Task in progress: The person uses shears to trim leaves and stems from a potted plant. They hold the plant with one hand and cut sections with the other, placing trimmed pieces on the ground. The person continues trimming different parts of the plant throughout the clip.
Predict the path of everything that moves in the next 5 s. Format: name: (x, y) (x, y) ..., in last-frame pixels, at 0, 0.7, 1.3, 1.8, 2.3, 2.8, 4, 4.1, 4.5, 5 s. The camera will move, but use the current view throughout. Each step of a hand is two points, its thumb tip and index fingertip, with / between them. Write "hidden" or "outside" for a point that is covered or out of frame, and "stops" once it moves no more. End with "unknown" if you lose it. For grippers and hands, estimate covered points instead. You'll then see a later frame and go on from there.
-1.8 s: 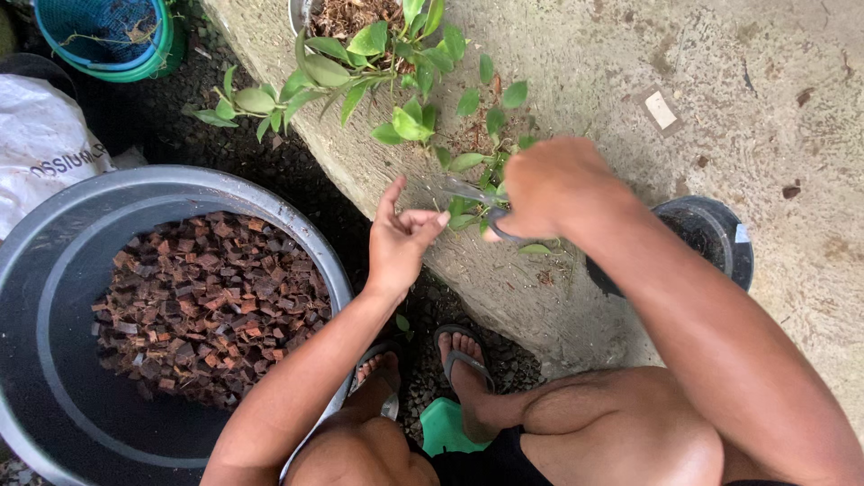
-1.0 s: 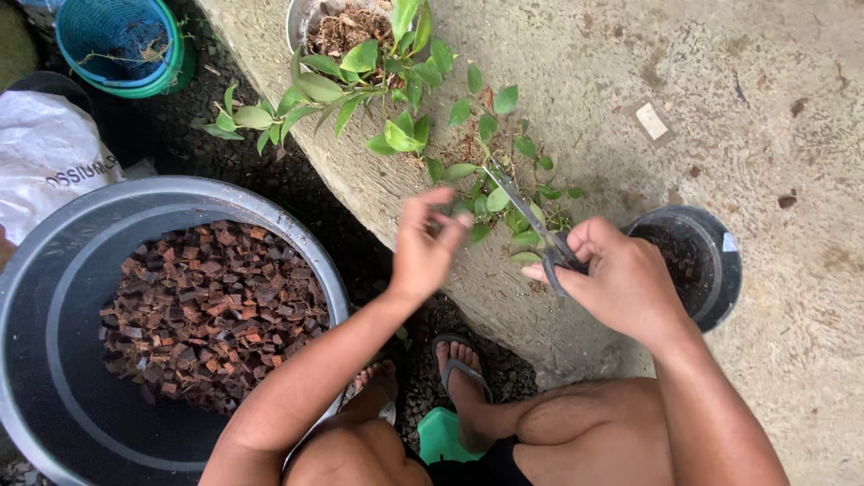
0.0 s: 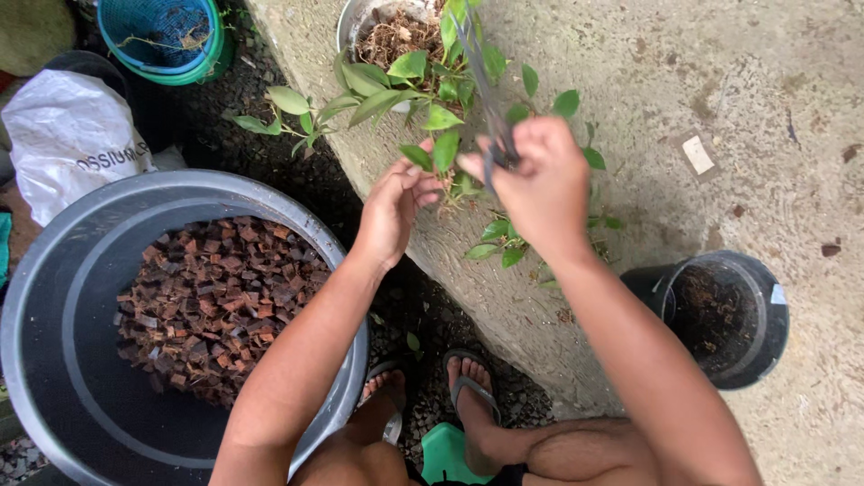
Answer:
scissors with dark gray handles: (491, 115) (499, 67) (520, 196) (523, 175) (510, 165) (518, 163) (494, 157) (497, 159) (581, 208) (673, 310)
leafy stem cutting with roots: hidden hidden hidden hidden hidden hidden hidden hidden (468, 236) (520, 274)
left hand: (415, 169)/(434, 140) (430, 150)/(434, 138) (439, 162)/(438, 142) (444, 165)/(439, 152) (438, 165)/(444, 154) (438, 169)/(445, 154) (439, 164)/(451, 159) (442, 163)/(452, 160) (444, 222)/(452, 217) (492, 260)/(492, 250)
right hand: (470, 160)/(509, 143) (473, 97)/(503, 81) (531, 239)/(560, 218) (526, 213)/(570, 198) (509, 198)/(550, 184) (515, 196)/(554, 182) (485, 183)/(526, 160) (486, 190)/(532, 170) (589, 264)/(652, 231) (652, 355)/(683, 337)

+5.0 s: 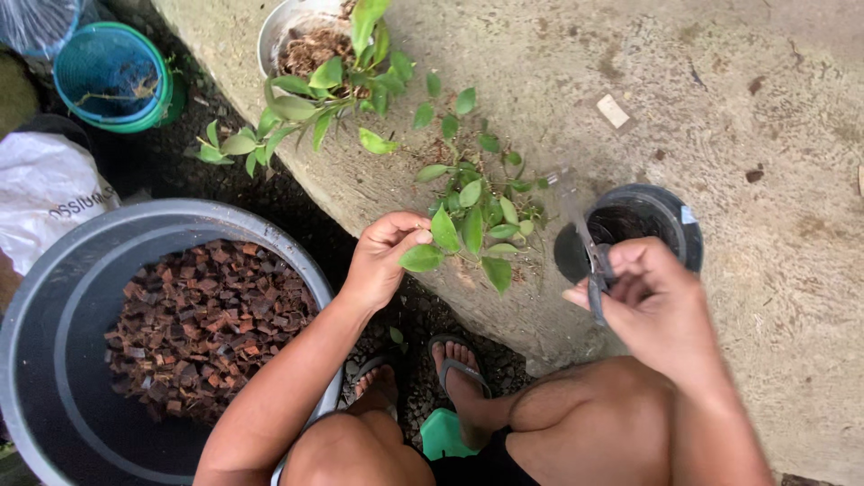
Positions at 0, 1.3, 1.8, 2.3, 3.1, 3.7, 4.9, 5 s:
scissors with dark gray handles: (587, 243) (596, 244) (601, 237) (600, 236) (601, 237) (632, 235) (453, 90) (462, 90)
leafy plant in a white pot: (324, 72) (324, 72) (324, 72) (324, 72) (324, 72) (324, 72) (325, 91) (328, 89)
leafy stem cutting with roots: (455, 243) (482, 237) (474, 247) (483, 241) (457, 216) (531, 148) (411, 115) (411, 115)
left hand: (426, 235)/(423, 225) (449, 249)/(450, 239) (430, 247)/(428, 238) (433, 253)/(433, 244) (421, 227)/(418, 218) (501, 149)/(503, 142) (323, 137)/(322, 128) (329, 142)/(322, 130)
right hand: (576, 291)/(602, 267) (578, 277)/(598, 265) (581, 272)/(603, 259) (580, 270)/(601, 258) (582, 270)/(604, 256) (604, 265)/(625, 254) (437, 128)/(458, 122) (444, 130)/(464, 126)

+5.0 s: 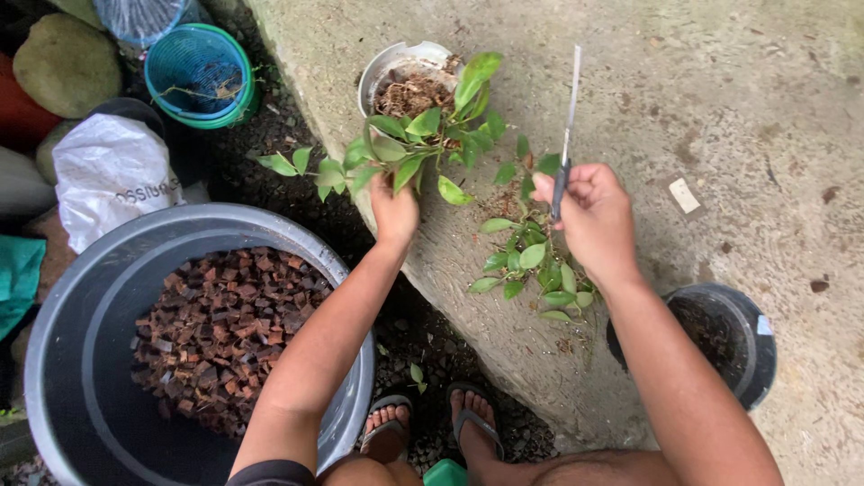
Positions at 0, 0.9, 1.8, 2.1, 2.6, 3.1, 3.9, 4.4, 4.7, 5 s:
scissors with dark gray handles: (566, 149) (405, 145) (444, 113) (452, 106) (470, 186) (373, 266) (406, 183) (411, 166) (408, 164) (404, 166)
left hand: (407, 165)/(401, 153) (350, 157)/(353, 141) (353, 128)/(359, 124) (357, 125)/(362, 120) (345, 116)/(363, 127) (342, 113)/(357, 123) (335, 115)/(349, 123) (376, 142)/(363, 104) (387, 137)/(386, 119) (382, 135)/(381, 123)
right hand: (541, 182)/(557, 181) (395, 196)/(414, 158) (428, 161)/(444, 135) (433, 146)/(447, 128) (450, 239)/(451, 233) (373, 292)/(360, 299) (422, 178)/(409, 217) (431, 160)/(417, 201) (425, 163)/(414, 203) (412, 164)/(402, 203)

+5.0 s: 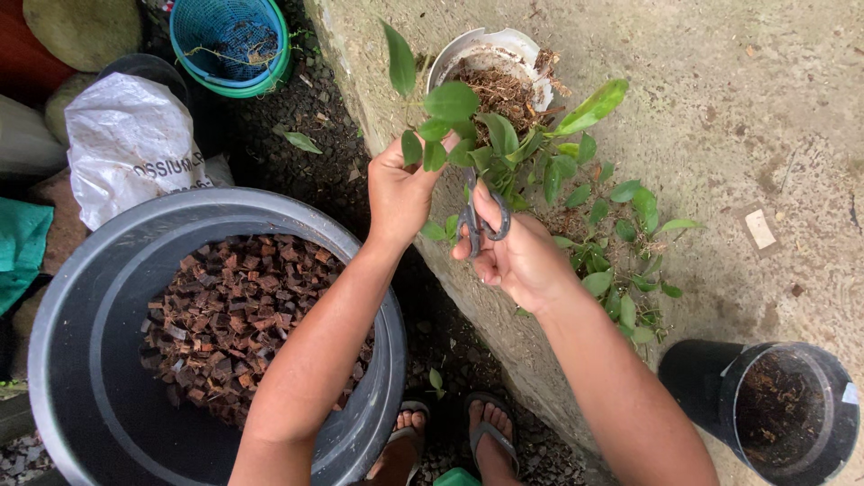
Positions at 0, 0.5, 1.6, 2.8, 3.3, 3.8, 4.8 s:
scissors with dark gray handles: (475, 189) (475, 195) (710, 341) (762, 282) (783, 162) (689, 129) (710, 218)
leafy plant in a white pot: (502, 115) (504, 115) (482, 116) (482, 116) (495, 146) (571, 213) (589, 78)
broad-leaved stem cutting: hidden (423, 109) (480, 246) (705, 257) hidden hidden hidden
left hand: (449, 146)/(449, 132) (443, 148)/(443, 133) (520, 283)/(527, 272) (426, 162)/(419, 146) (452, 133)/(460, 137) (532, 174)/(527, 181) (532, 36)/(555, 41)
right hand: (488, 190)/(465, 229) (475, 191)/(471, 234) (762, 424)/(674, 381) (718, 305)/(715, 297) (719, 195)/(741, 195) (662, 185)/(698, 159) (683, 240)/(674, 217)

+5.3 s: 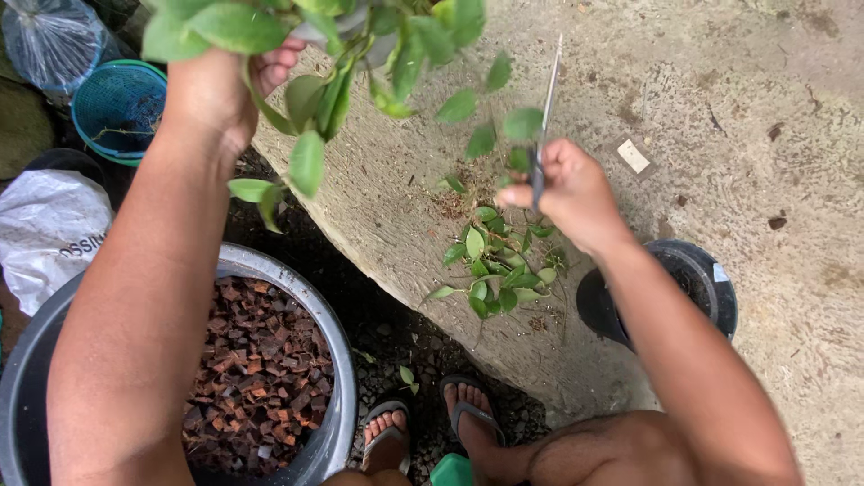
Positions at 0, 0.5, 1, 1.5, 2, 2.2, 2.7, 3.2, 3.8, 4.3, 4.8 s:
scissors with dark gray handles: (541, 142) (529, 228) (505, 263) (517, 259) (497, 264) (497, 267) (498, 264) (523, 256) (535, 253) (530, 246) (519, 247)
leafy plant in a white pot: (344, 30) (349, 114) (372, 135) (363, 133) (380, 137) (379, 138) (372, 133) (376, 135) stops
left hand: (257, 2)/(282, 10) (300, 120)/(314, 119) (318, 128)/(334, 124) (217, 135)/(206, 116) (421, 232)/(434, 219) (417, 235)/(430, 219) (429, 287)/(449, 280) (432, 294)/(443, 284) (425, 301)/(434, 290) stops
right hand: (507, 195)/(528, 172) (495, 284)/(503, 262) (477, 321)/(481, 305) (490, 317)/(486, 297) (470, 324)/(462, 298) (469, 329)/(467, 299) (470, 323)/(471, 295) (492, 305)/(501, 280) (507, 299)/(514, 276) (518, 282)/(521, 270) (520, 280)/(515, 271)

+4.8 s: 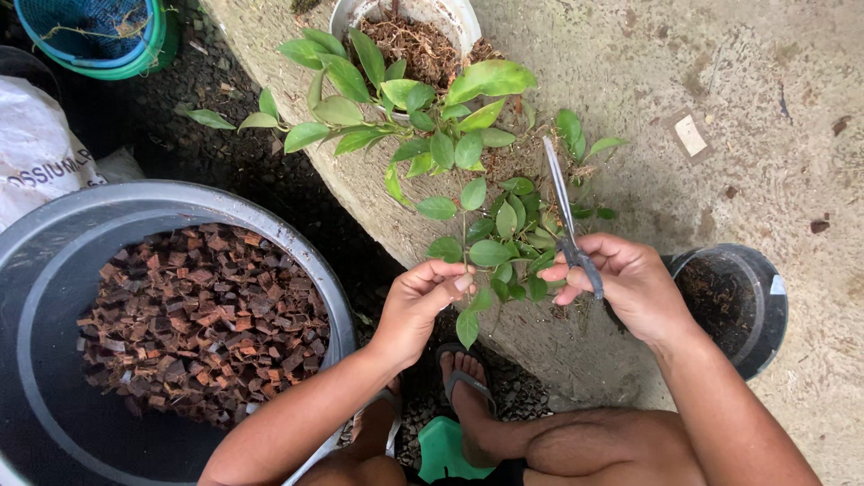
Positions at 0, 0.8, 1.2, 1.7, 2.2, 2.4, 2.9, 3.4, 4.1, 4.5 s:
scissors with dark gray handles: (570, 232) (565, 242) (563, 239) (594, 295) (583, 319) (567, 321) (534, 302) (517, 286) (582, 257) (669, 255)
two-leaf tip cutting: hidden hidden hidden hidden hidden hidden hidden (454, 311) (475, 301) hidden
left hand: (463, 281)/(469, 274) (453, 285)/(463, 273) (452, 282)/(464, 272) (455, 291)/(468, 274) (455, 298)/(468, 284) (457, 299)/(466, 286) (458, 298)/(467, 287) (456, 285)/(467, 282) (476, 277)/(485, 273) (531, 256)/(524, 215)
right hand: (568, 271)/(560, 259) (562, 285)/(558, 272) (563, 284)/(560, 270) (610, 334)/(607, 312) (598, 356)/(603, 331) (582, 358)/(593, 345) (552, 334)/(567, 321) (533, 315)/(565, 303) (595, 291)/(637, 288) (678, 305)/(686, 291)

